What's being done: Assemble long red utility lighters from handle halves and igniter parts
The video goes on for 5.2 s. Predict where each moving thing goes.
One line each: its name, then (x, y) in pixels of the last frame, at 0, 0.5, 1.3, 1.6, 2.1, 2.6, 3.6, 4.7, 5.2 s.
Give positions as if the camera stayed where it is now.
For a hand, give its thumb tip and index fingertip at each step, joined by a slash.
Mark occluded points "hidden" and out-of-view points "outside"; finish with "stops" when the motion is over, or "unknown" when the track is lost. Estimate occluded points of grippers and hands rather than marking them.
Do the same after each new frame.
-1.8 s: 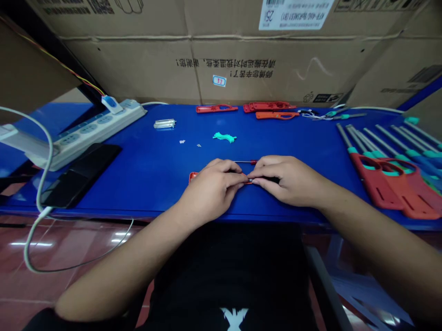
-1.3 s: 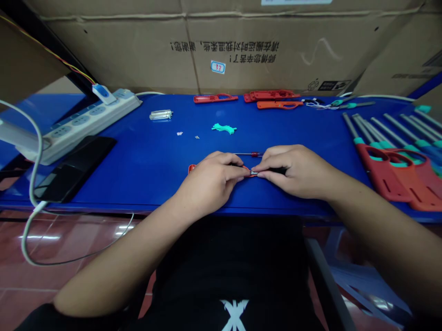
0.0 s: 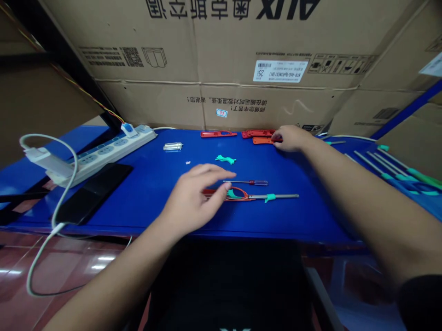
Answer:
red lighter body with metal nozzle: (247, 197) (247, 197) (241, 197) (237, 199) (231, 199) (232, 199) (233, 200) (244, 203) (243, 206)
orange-red handle cover half: (267, 141) (243, 159) (227, 193) (225, 195) (221, 195) (222, 196) (223, 195) (233, 199) (234, 203)
left hand: (229, 184)/(236, 176) (229, 163)/(235, 142) (218, 203)/(223, 190) (213, 206)/(220, 194) (213, 206)/(221, 192) (214, 204)/(219, 194) (219, 209)/(226, 194) (219, 208)/(219, 197) (228, 211)/(219, 201)
right hand: (276, 144)/(272, 141) (250, 152)/(242, 155) (238, 205)/(230, 188) (234, 207)/(227, 188) (230, 206)/(225, 191) (233, 202)/(227, 189) (229, 205)/(226, 191) (246, 204)/(243, 196) (241, 207)/(242, 198)

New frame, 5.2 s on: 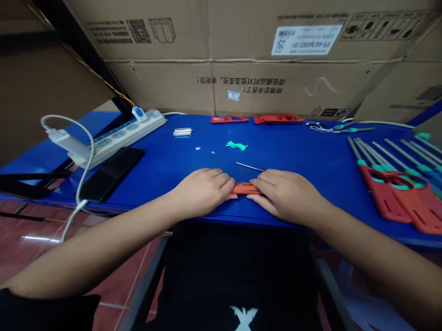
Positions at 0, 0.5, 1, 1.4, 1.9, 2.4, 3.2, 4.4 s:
red lighter body with metal nozzle: (254, 192) (255, 193) (254, 195) (251, 193) (256, 192) (252, 192) (249, 192) (245, 193)
orange-red handle cover half: (245, 188) (241, 194) (239, 194) (237, 191) (272, 149) (280, 159) stops
left hand: (238, 197)/(228, 187) (236, 204)/(240, 186) (235, 204)/(238, 191) (234, 202)/(237, 185) (222, 189)/(222, 163) (233, 197)/(241, 197) (232, 200)/(239, 201) (217, 200)/(232, 194)
right hand: (252, 194)/(252, 185) (249, 208)/(246, 190) (242, 204)/(235, 188) (244, 199)/(236, 186) (273, 158)/(272, 148) (259, 196)/(254, 195) (252, 204)/(246, 203) (248, 203)/(245, 204)

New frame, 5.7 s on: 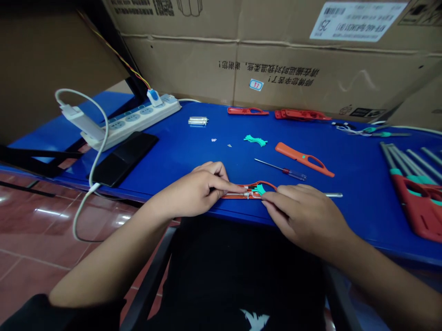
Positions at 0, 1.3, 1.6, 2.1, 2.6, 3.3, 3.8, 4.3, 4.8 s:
red lighter body with metal nozzle: (264, 192) (269, 191) (268, 191) (270, 193) (269, 195) (279, 192) (282, 196) (284, 200) (282, 203)
orange-red handle cover half: (304, 159) (246, 189) (247, 189) (250, 191) (252, 193) (256, 191) (258, 191) (261, 194) (248, 197)
left hand: (223, 189)/(249, 192) (233, 195)/(239, 168) (227, 199)/(240, 175) (228, 198)/(242, 183) (244, 198)/(251, 187) (249, 192)/(264, 187) (267, 196)/(268, 184) (270, 205)/(270, 192) (282, 203)/(274, 206)
right hand: (269, 204)/(263, 202) (257, 196)/(249, 185) (260, 196)/(252, 187) (261, 197)/(252, 188) (263, 199)/(256, 192) (290, 192)/(281, 189) (303, 203)/(292, 182) (297, 205)/(294, 205) (290, 206)/(291, 214)

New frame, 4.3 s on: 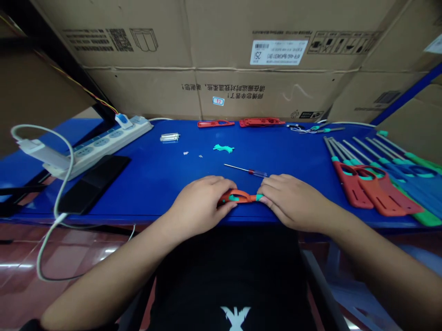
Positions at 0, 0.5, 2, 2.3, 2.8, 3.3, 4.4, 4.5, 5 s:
red lighter body with metal nozzle: (250, 198) (246, 201) (218, 127) (218, 126) (217, 125) (206, 144) (182, 186) stops
orange-red handle cover half: (231, 196) (218, 201) (232, 147) (235, 145) (234, 145) (222, 157) (208, 188) stops
left hand: (237, 204)/(237, 192) (242, 200)/(238, 204) (229, 120)/(224, 145) (232, 118)/(226, 145) (228, 122)/(226, 147) (245, 262)/(233, 260) (186, 182)/(195, 177) (186, 183)/(196, 178) (192, 184)/(203, 170)
right hand: (260, 200)/(261, 201) (253, 202)/(257, 209) (233, 156)/(226, 133) (232, 153)/(227, 137) (230, 151)/(227, 138) (221, 167)/(218, 153) (202, 158)/(198, 158) (202, 158)/(199, 158) (203, 156)/(202, 158)

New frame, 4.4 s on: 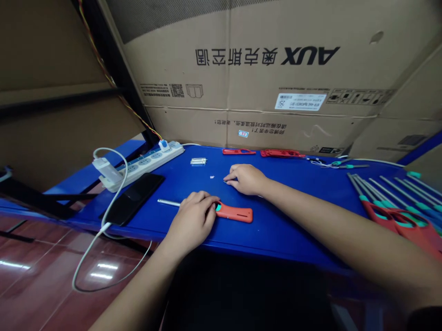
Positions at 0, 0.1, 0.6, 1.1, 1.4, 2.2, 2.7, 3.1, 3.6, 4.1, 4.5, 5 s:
orange-red handle cover half: (233, 213) (233, 214) (234, 214) (237, 215) (238, 214) (240, 216) (241, 216) stops
small screwdriver: (255, 194) (255, 194) (255, 194) (255, 194) (255, 194) (255, 194) (255, 194) (275, 199) (268, 199) (264, 196) (264, 196) (252, 207)
left hand: (214, 205)/(221, 201) (215, 206)/(222, 201) (221, 208)/(232, 196) (248, 219)/(248, 212) (248, 219)/(248, 210) (249, 220)/(250, 212) (250, 220)/(252, 210) (249, 220)/(254, 209) (252, 221)/(254, 216) stops
right hand: (227, 183)/(223, 182) (227, 182)/(223, 182) (229, 181)/(228, 183) (252, 213)/(248, 214) (255, 216)/(247, 215) (262, 217)/(248, 213) (261, 220)/(253, 219) (281, 201)/(283, 199) (286, 192)/(273, 196) (281, 192)/(269, 197) (281, 190)/(269, 199) (273, 200)/(262, 216)

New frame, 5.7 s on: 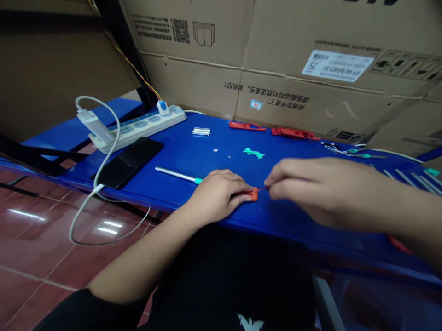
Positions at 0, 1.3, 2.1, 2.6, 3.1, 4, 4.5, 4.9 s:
small screwdriver: (266, 188) (262, 177) (270, 173) (272, 171) (268, 172) (268, 169) (270, 170) (266, 173)
left hand: (255, 199)/(257, 194) (255, 199)/(258, 194) (266, 193)/(262, 191) (266, 190)/(261, 191) (267, 187)/(263, 189) (260, 185)/(261, 191) stops
right hand: (284, 194)/(273, 200) (259, 170)/(271, 162) (277, 156)/(263, 164) (288, 168)/(269, 169) (266, 170)/(279, 160) (268, 168)/(273, 157) (275, 168)/(281, 161) (264, 169)/(280, 160)

